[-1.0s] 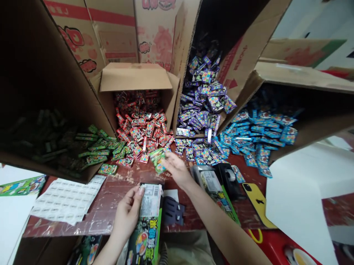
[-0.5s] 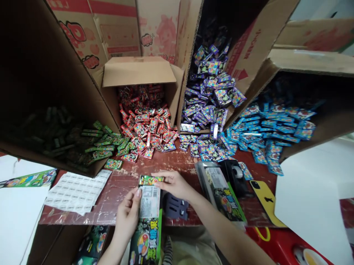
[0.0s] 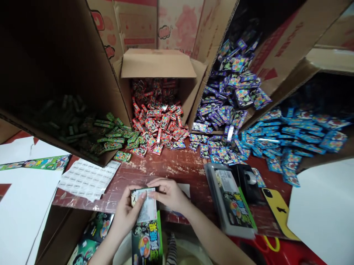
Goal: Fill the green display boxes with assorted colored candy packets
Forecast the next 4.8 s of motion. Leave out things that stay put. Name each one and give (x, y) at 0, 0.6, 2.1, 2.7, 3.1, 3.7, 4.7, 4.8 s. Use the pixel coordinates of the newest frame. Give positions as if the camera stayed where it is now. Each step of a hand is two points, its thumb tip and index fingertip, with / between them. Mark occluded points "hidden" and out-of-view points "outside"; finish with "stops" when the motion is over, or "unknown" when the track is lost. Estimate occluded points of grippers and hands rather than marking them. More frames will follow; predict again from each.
green and black display box: (146, 228) (148, 229) (154, 226) (155, 225) (157, 227) (168, 179) (172, 226) (170, 226)
left hand: (143, 194)/(140, 188) (141, 190)/(139, 188) (158, 187)/(156, 188) (162, 192)/(154, 187) (160, 189)/(153, 187) (134, 189)/(144, 170) (163, 188)/(156, 185) (163, 190)/(157, 185)
right hand: (150, 196)/(149, 184) (146, 189)/(146, 188) (164, 181)/(163, 170) (157, 187)/(158, 172) (158, 189)/(157, 176) (183, 170)/(186, 155) (175, 191)/(182, 180) (173, 190)/(181, 177)

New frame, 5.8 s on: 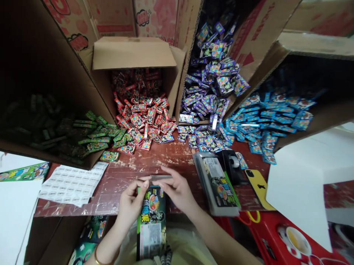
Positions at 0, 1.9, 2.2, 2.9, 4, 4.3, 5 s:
green and black display box: (152, 221) (310, 168) (305, 167) stops
green and black display box: (220, 182) (220, 182) (220, 182) (220, 182) (210, 204) (212, 198) (226, 184)
right hand: (160, 184)/(160, 169) (298, 172)/(298, 167) (302, 176)/(309, 174) (243, 158)/(239, 156) (214, 184)/(214, 187) (229, 174)/(228, 181) (246, 166)/(243, 175)

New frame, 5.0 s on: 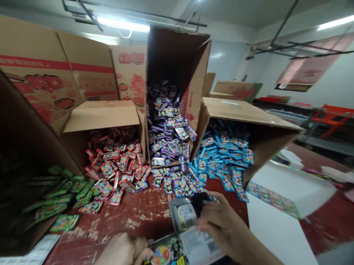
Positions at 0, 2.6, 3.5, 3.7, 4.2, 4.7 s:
green and black display box: (183, 249) (114, 264) outside outside outside outside
blue candy packet: hidden (212, 215) (131, 229) hidden hidden hidden
right hand: (196, 220)/(197, 231) (217, 212)/(207, 210) (126, 230)/(126, 225) (115, 255)/(119, 252) (164, 190)/(166, 181) (144, 204)/(146, 193)

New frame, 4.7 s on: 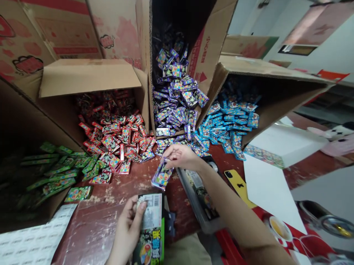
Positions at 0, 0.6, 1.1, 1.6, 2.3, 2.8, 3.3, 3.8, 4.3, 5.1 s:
green and black display box: (149, 231) (140, 238) (139, 239) (141, 239) (138, 232) (142, 236) (131, 242) (130, 243) (122, 236) (142, 241)
purple candy packet: (163, 174) (139, 191) (141, 183) hidden hidden hidden hidden hidden hidden hidden
red candy packet: hidden hidden hidden hidden (148, 171) (141, 190) (130, 190) hidden hidden hidden
green candy packet: hidden hidden hidden hidden hidden hidden hidden (93, 180) (121, 171) (152, 172)
left hand: (145, 202)/(145, 197) (131, 208)/(135, 202) (129, 206)/(134, 204) (132, 207)/(136, 200) (140, 206)/(133, 199) (144, 207)/(131, 199) (131, 208)/(118, 191) (129, 211)/(122, 204) (119, 207)/(109, 199) (142, 207)/(132, 196)
right hand: (163, 170)/(162, 160) (142, 195)/(142, 186) (143, 183)/(141, 175) (141, 199)/(144, 200) (151, 169)/(150, 157) (139, 192)/(133, 182) (126, 191)/(128, 187) (102, 178)/(97, 178) (124, 162)/(125, 157) (146, 159)/(142, 159)

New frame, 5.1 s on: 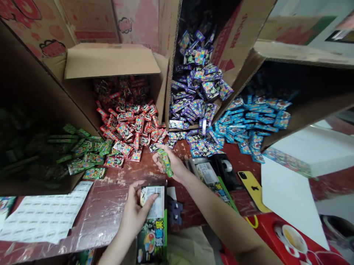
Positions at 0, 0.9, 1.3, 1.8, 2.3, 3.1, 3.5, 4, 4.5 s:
green and black display box: (152, 225) (149, 229) (150, 231) (149, 231) (150, 229) (149, 239) (145, 248) (114, 208) (113, 206)
green candy packet: (165, 162) (154, 189) (154, 191) (152, 191) hidden hidden hidden hidden hidden
dark blue slotted plastic stand: (175, 211) (175, 211) (175, 211) (175, 211) (175, 211) (175, 211) (175, 211) (167, 209) (181, 180)
small white label sheet: (171, 194) (171, 194) (171, 194) (171, 194) (171, 194) (171, 194) (171, 194) (171, 194) (160, 205)
left hand: (153, 194)/(143, 183) (151, 197)/(146, 191) (151, 199)/(145, 190) (150, 200)/(146, 192) (148, 198)/(142, 189) (147, 198)/(148, 200) (144, 212)/(148, 213) (105, 183)/(99, 180) (152, 200)/(151, 197)
right hand: (161, 149)/(156, 149) (161, 197)/(161, 189) (161, 197)/(166, 187) (159, 197)/(166, 190) (156, 194)/(154, 192) (158, 195)/(157, 195) (161, 212)/(155, 212) (168, 216)/(165, 200) (180, 183)/(182, 171)

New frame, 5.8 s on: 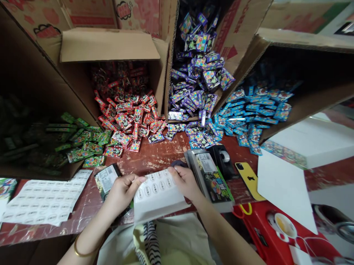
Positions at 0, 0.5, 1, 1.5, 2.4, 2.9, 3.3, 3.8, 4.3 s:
green and black display box: (111, 187) (111, 187) (111, 187) (111, 187) (111, 187) (111, 187) (111, 187) (114, 202) (127, 220)
dark blue slotted plastic stand: (179, 165) (179, 165) (179, 165) (178, 168) (161, 193) stops
small white label sheet: (158, 196) (158, 199) (157, 196) (158, 193) (156, 185) stops
left hand: (145, 181)/(138, 192) (145, 183)/(138, 190) (145, 185)/(138, 189) (145, 181)/(142, 185) (149, 182)/(146, 182) (148, 180)/(146, 178) (147, 180)/(146, 173) (108, 172)/(106, 172) (119, 180)/(120, 182)
right hand: (170, 168)/(180, 179) (171, 173)/(175, 179) (173, 173)/(178, 181) (178, 175)/(177, 170) (164, 202)/(160, 187) (173, 172)/(172, 173) (170, 171)/(171, 155) (130, 223)/(125, 192) unknown

